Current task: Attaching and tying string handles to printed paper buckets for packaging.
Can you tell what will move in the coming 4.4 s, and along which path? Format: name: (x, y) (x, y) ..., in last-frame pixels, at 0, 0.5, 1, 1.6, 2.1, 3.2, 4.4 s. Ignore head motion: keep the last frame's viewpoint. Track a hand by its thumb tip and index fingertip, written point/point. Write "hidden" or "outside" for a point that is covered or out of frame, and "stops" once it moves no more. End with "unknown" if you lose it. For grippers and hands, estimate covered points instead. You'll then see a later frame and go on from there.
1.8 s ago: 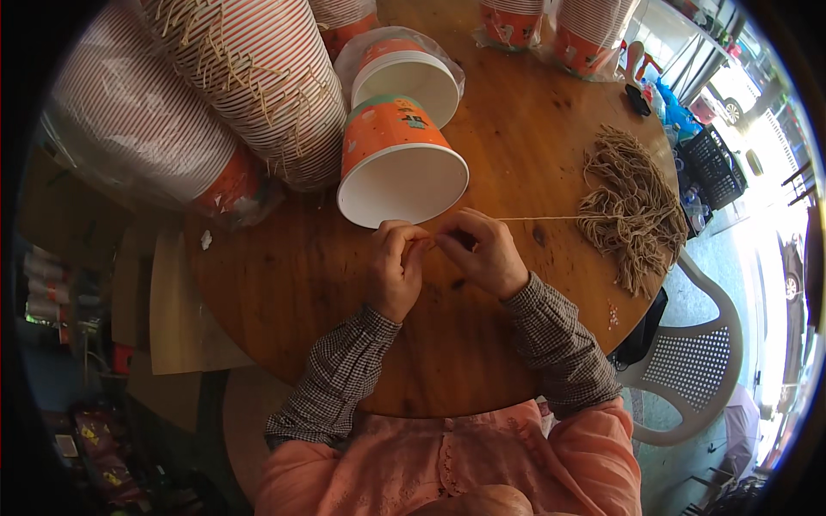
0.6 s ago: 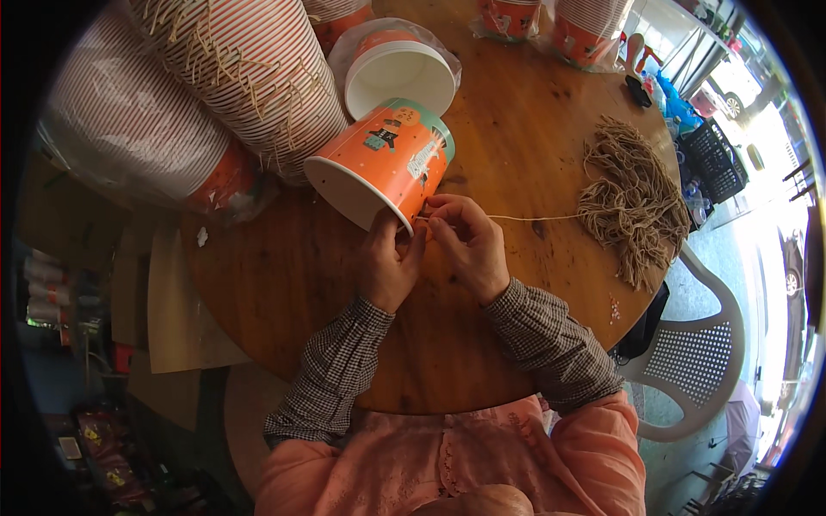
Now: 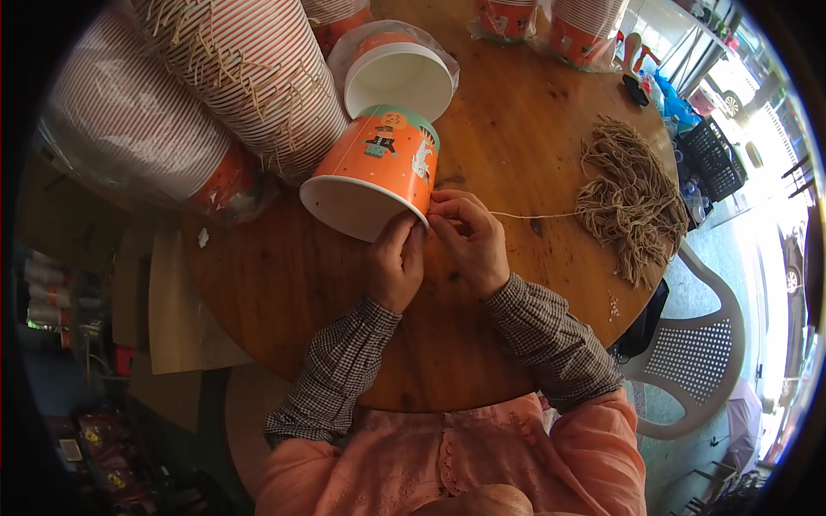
piece of tan twine: (510, 215) (501, 207) (505, 214) (471, 235) (444, 221) (444, 232) (461, 233)
left hand: (425, 230)/(419, 211) (418, 224)/(417, 219) (429, 214)/(436, 190) (435, 234)/(439, 230) (416, 224)/(421, 222) stops
right hand: (435, 219)/(436, 213) (436, 216)/(435, 193) (459, 224)/(450, 201) (468, 212)/(466, 205) (463, 225)/(466, 215) (469, 211)/(472, 207) (437, 237)/(441, 226)

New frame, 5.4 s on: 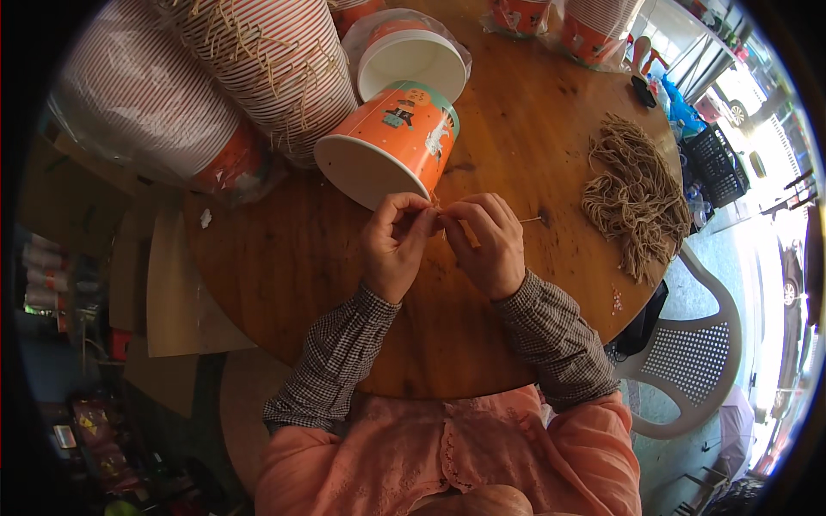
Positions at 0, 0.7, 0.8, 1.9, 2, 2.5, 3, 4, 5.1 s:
orange printed paper bucket: (388, 144) (384, 146) (386, 146) (398, 148) (397, 148) (393, 149) (383, 145) (379, 148) (450, 162)
piece of tan twine: (467, 219) (445, 223) (446, 223) (448, 226) (447, 226) (446, 227) (448, 221) (439, 214) (464, 263)
left hand: (433, 210)/(430, 204) (438, 218)/(437, 205) (439, 217)/(439, 205) (428, 211)/(439, 213) (427, 210)/(437, 211) (436, 214)/(442, 210) (423, 206)/(423, 205) (425, 221)/(440, 220) (443, 233)/(434, 231)
right hand: (448, 220)/(454, 213) (455, 216)/(457, 210) (453, 218)/(457, 211) (448, 217)/(451, 206) (447, 219)/(450, 206) (452, 215)/(457, 207) (463, 207)/(467, 206) (451, 220)/(450, 215) (419, 327)/(405, 320)

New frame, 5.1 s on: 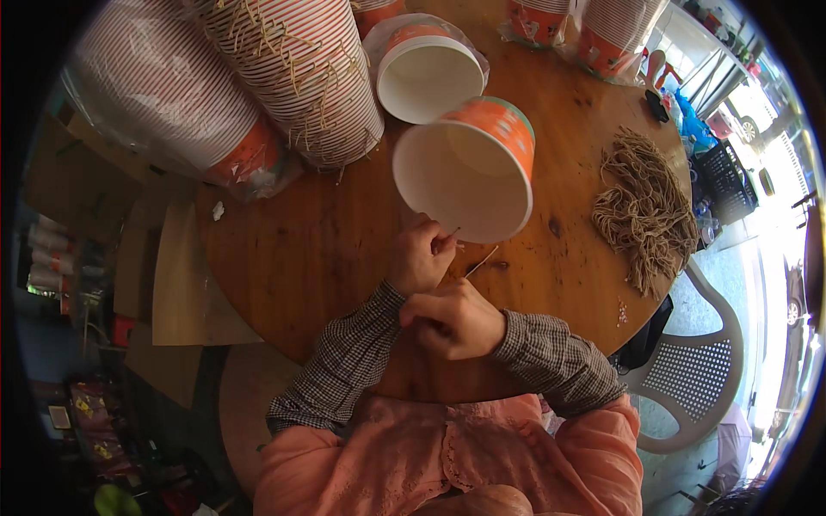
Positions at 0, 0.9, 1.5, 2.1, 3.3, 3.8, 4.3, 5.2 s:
orange printed paper bucket: (466, 168) (394, 142) (394, 142) (394, 142) (390, 141) (431, 147) (399, 143) (438, 148)
piece of tan twine: (475, 268) (471, 224) (454, 212) (455, 222) (453, 223) (454, 217) (439, 214) (465, 206)
left hand: (455, 238)/(446, 236) (453, 234)/(462, 244) (445, 227)/(446, 237) (432, 213)/(436, 241) (435, 211)/(428, 190) (463, 227)/(451, 203) (448, 213)/(439, 187) (448, 225)/(448, 208)
right hand: (427, 329)/(415, 321) (516, 197)/(511, 188) (461, 233)/(462, 227) (471, 224)/(472, 227) (480, 221)/(483, 212) (469, 208)/(469, 197) (455, 223)/(456, 216) (483, 203)/(483, 198)

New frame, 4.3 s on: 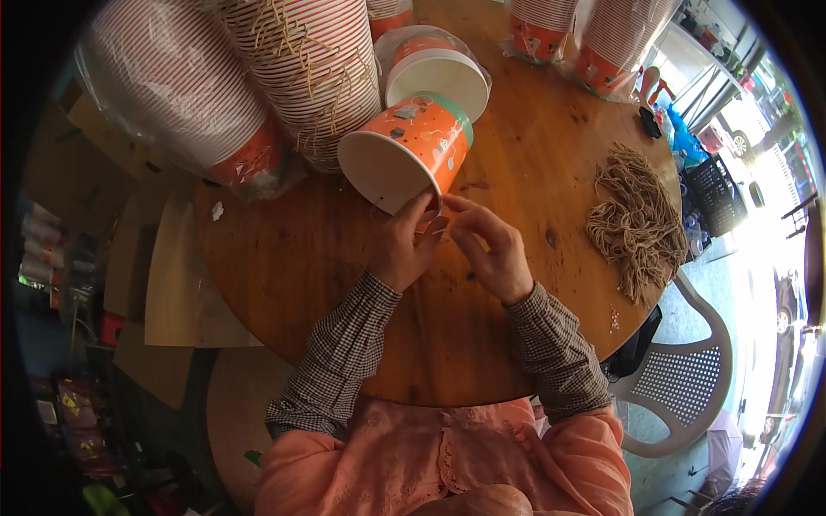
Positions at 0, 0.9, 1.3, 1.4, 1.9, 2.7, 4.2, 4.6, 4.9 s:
orange printed paper bucket: (407, 152) (442, 159) (434, 159) (435, 159) (435, 160) (433, 162) (440, 163) (443, 163) (447, 174)
piece of tan twine: (443, 222) (468, 215) (462, 212) (462, 212) (464, 213) (453, 220) (446, 225) (452, 237) (452, 239)
left hand: (450, 221)/(442, 197) (449, 233)/(449, 217) (453, 228)/(449, 210) (454, 229)/(450, 211) (456, 232)/(450, 213) (447, 221)/(444, 214) (446, 227)/(446, 215) (471, 243)/(478, 204) (460, 252)/(471, 221)
right hand: (458, 231)/(459, 225) (486, 213)/(486, 208) (474, 217)/(477, 211) (474, 216)/(478, 211) (475, 215)/(479, 212) (462, 223)/(465, 217) (471, 226)/(473, 218) (474, 229)/(474, 221) (463, 242)/(461, 236)

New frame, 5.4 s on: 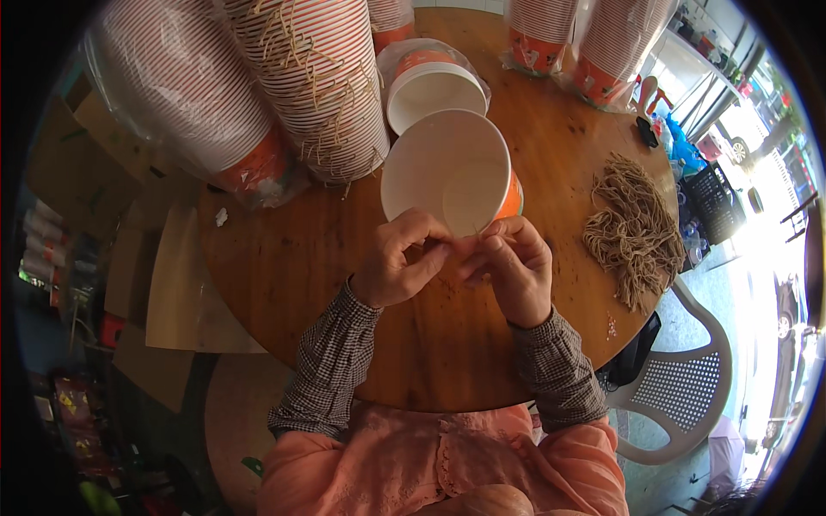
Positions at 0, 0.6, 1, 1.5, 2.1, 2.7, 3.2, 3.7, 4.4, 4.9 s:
orange printed paper bucket: (450, 174) (470, 175) (452, 199) (445, 232) (446, 244) (451, 247) (462, 257) (460, 257) (454, 255) (457, 263)
piece of tan twine: (461, 241) (471, 231) (451, 228) (462, 229) (451, 245) (457, 248) (450, 257) (448, 264) (455, 272) (462, 278)
left hand: (448, 247)/(451, 241) (457, 228)/(456, 229) (442, 229)/(436, 230) (440, 255)/(445, 245) (431, 267)/(430, 261) (431, 267)/(429, 259) (430, 247)/(439, 257) (433, 273)/(433, 264) (428, 288)/(426, 288) (452, 281)/(454, 272)
right hand: (492, 236)/(486, 235) (504, 238)/(507, 230) (461, 256)/(462, 250) (460, 260)/(456, 248) (453, 275)/(451, 263) (454, 273)/(459, 268) (453, 280)/(455, 266) (465, 267)/(465, 258) (474, 258)/(480, 252) (468, 268)/(469, 253)

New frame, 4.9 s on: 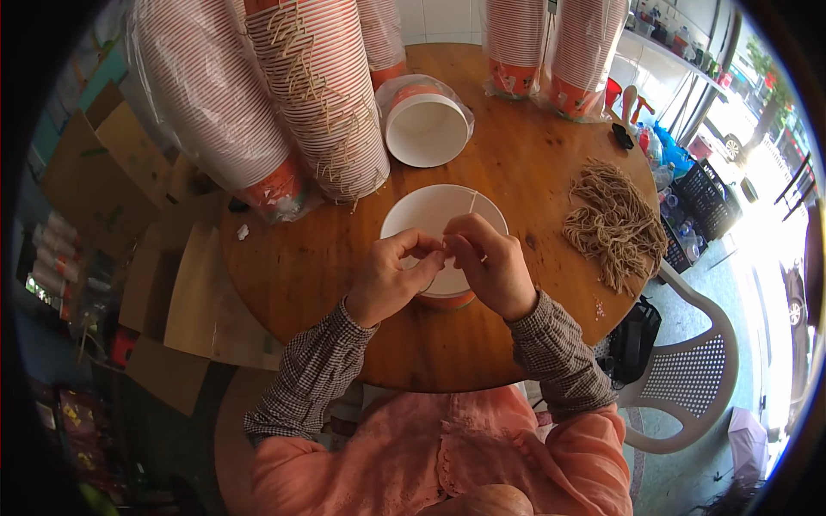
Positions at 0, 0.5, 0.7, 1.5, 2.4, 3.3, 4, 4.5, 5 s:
orange printed paper bucket: (444, 239) (451, 245) (451, 245) (435, 220) outside outside outside outside hidden
piece of tan twine: (449, 252) (474, 251) (480, 256) hidden hidden hidden hidden hidden hidden
left hand: (442, 255)/(443, 250) (414, 286)/(410, 283) (424, 287)/(417, 284) (454, 257)/(445, 251) outside outside outside (410, 185)/(398, 168) (412, 169)/(399, 159)
right hand: (453, 242)/(452, 230) (524, 193)/(530, 186) (526, 204)/(527, 204) (490, 291)/(492, 284) (477, 305)/(489, 306) (477, 306)/(487, 307) (489, 285)/(490, 284) (475, 157)/(483, 152) (467, 138)/(478, 138)

